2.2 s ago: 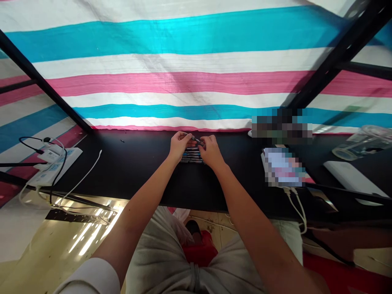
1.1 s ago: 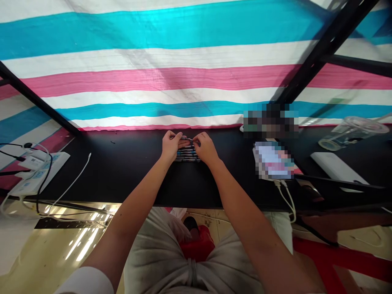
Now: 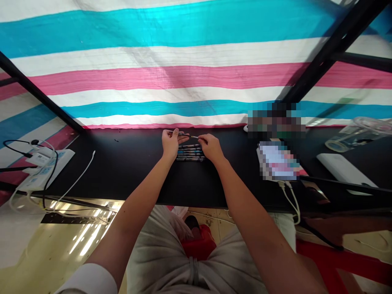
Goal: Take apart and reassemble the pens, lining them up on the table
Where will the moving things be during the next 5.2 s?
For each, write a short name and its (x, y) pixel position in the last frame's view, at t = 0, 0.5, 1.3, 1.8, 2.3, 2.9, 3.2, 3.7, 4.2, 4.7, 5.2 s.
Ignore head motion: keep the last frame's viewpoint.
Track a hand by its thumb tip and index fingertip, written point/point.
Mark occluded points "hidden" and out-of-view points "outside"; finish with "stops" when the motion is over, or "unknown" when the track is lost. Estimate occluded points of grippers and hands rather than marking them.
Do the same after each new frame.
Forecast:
gel pen with dark grip: (179, 134) (189, 137) (178, 131) (181, 133) (190, 137) stops
left hand: (178, 126)/(173, 132) (192, 134)/(188, 135) (177, 124)/(175, 129) (183, 126)/(179, 130) (192, 133)/(189, 134) (190, 134)/(186, 136) (192, 138)/(190, 136) (191, 137)/(188, 138) (189, 134)/(187, 138) (189, 134)/(186, 138) (187, 133)/(185, 135)

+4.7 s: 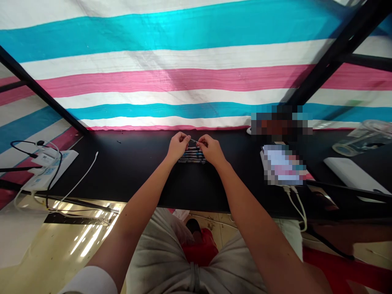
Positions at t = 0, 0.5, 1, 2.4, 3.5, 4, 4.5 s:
gel pen with dark grip: (193, 140) (192, 139) (193, 139) (201, 139) stops
left hand: (191, 136)/(188, 141) (189, 135)/(187, 137) (189, 134)/(187, 137) (186, 129)/(191, 139) (175, 127)/(185, 138) (177, 128)/(189, 140) (173, 126)/(189, 139)
right hand: (198, 144)/(198, 143) (199, 144)/(197, 143) (199, 144)/(198, 141) (217, 135)/(210, 133) (219, 138)/(214, 135) stops

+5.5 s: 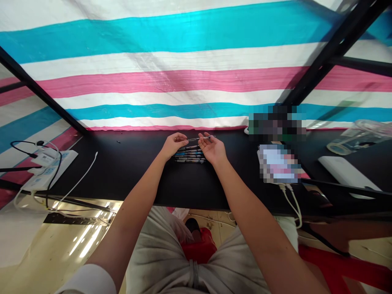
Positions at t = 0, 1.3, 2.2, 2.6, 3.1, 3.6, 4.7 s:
gel pen with dark grip: (197, 139) (190, 146) (189, 145) (189, 145) (189, 145) (189, 145) (190, 138)
left hand: (190, 142)/(187, 139) (185, 138)/(186, 145) (179, 136)/(180, 143) (173, 141)/(173, 145) (173, 141)/(174, 145) (182, 145)/(183, 146) (182, 131)/(184, 132)
right hand: (211, 136)/(207, 133) (198, 138)/(194, 141) (206, 135)/(200, 139) (205, 143)/(203, 147) (205, 143)/(202, 147) (205, 144)/(202, 146) (196, 140)/(194, 145)

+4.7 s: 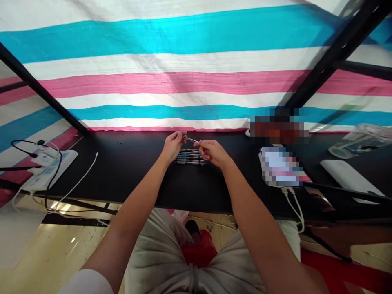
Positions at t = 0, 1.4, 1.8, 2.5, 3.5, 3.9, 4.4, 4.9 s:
left hand: (184, 133)/(186, 133) (181, 130)/(182, 131) (184, 130)/(183, 133) (187, 132)/(185, 132) (193, 136)/(183, 141) (193, 137)/(184, 141) (193, 136)/(184, 140) (187, 132)/(180, 137)

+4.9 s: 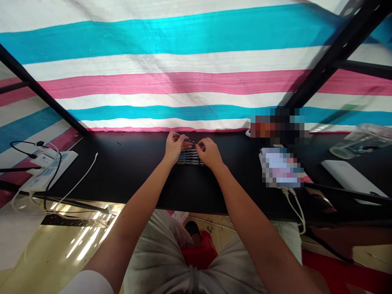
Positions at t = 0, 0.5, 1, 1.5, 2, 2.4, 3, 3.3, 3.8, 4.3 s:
gel pen with dark grip: (186, 139) (182, 137) (184, 139) (188, 141) (187, 138) (185, 137) (182, 136) stops
left hand: (187, 133)/(179, 137) (179, 130)/(173, 136) (182, 131)/(175, 137) (190, 136)/(183, 139) (189, 135)/(185, 135) (182, 130)/(178, 134) (182, 131)/(179, 135) (180, 130)/(177, 134) (175, 128)/(175, 134) (181, 130)/(179, 135)

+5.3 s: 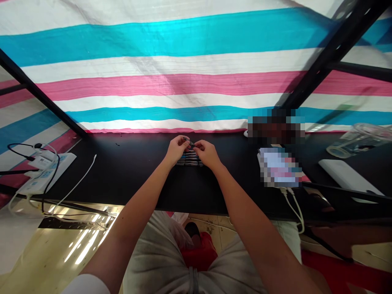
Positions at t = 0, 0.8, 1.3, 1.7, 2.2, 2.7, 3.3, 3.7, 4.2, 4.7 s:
gel pen with dark grip: (190, 143) (191, 144) (190, 144) (190, 143) (190, 145) (190, 147) (193, 149) (194, 142) (200, 140) (201, 140)
left hand: (191, 141)/(189, 140) (188, 144)/(189, 141) (188, 145)/(189, 143) (186, 143)/(188, 143) (188, 143)/(188, 144) (188, 142)/(186, 146) (192, 144)/(188, 148) (187, 137)/(184, 140) (176, 128)/(186, 140) (174, 129)/(186, 140)
right hand: (194, 149)/(194, 147) (197, 148)/(191, 149) (196, 148)/(193, 148) (196, 148)/(192, 147) (196, 148)/(192, 148) (195, 150)/(191, 149) (193, 150)/(193, 155) (202, 139)/(197, 141) (216, 133)/(205, 136) (218, 135)/(210, 131)

